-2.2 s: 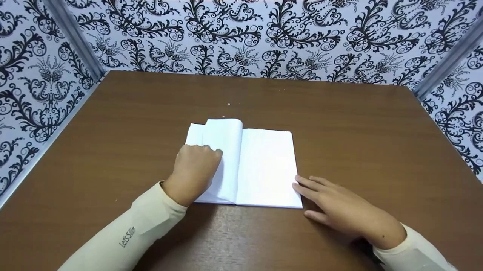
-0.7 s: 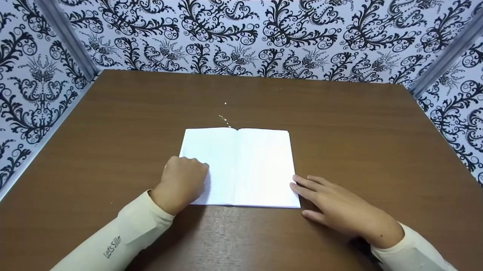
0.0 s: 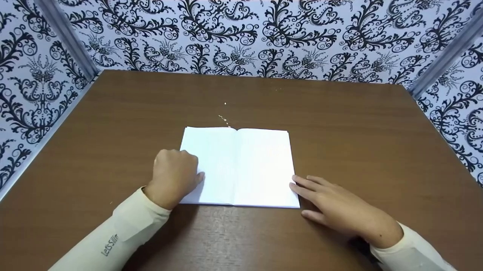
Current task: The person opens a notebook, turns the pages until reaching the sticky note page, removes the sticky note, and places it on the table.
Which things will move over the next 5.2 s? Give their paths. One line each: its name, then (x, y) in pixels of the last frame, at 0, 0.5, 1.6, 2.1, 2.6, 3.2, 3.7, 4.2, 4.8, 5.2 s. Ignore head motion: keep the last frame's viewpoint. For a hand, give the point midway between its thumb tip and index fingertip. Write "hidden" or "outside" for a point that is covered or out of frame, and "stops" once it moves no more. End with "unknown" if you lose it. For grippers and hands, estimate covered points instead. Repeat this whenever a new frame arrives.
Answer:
left hand: (195, 179) (198, 169) (252, 172) (256, 190) (255, 189) (250, 193) (253, 190) (254, 183) (240, 154) (213, 154)

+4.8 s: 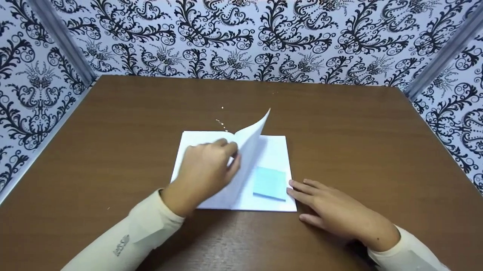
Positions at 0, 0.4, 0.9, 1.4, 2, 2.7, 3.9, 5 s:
left hand: (236, 158) (209, 159) (185, 167) (171, 177) (170, 183) (173, 187) (242, 166) (244, 183)

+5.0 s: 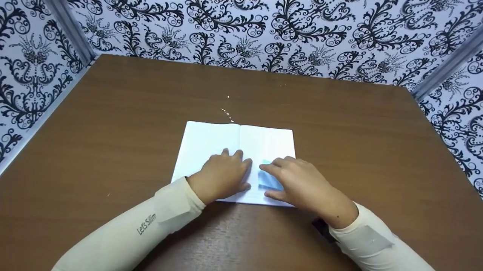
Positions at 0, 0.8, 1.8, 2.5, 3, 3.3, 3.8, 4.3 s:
blue sticky note: (270, 177) (273, 172) (280, 161) (288, 153) (299, 145) (305, 141) (314, 154) (314, 164)
right hand: (264, 182) (270, 178) (288, 162) (297, 153) (309, 143) (314, 142) (321, 154) (322, 170)

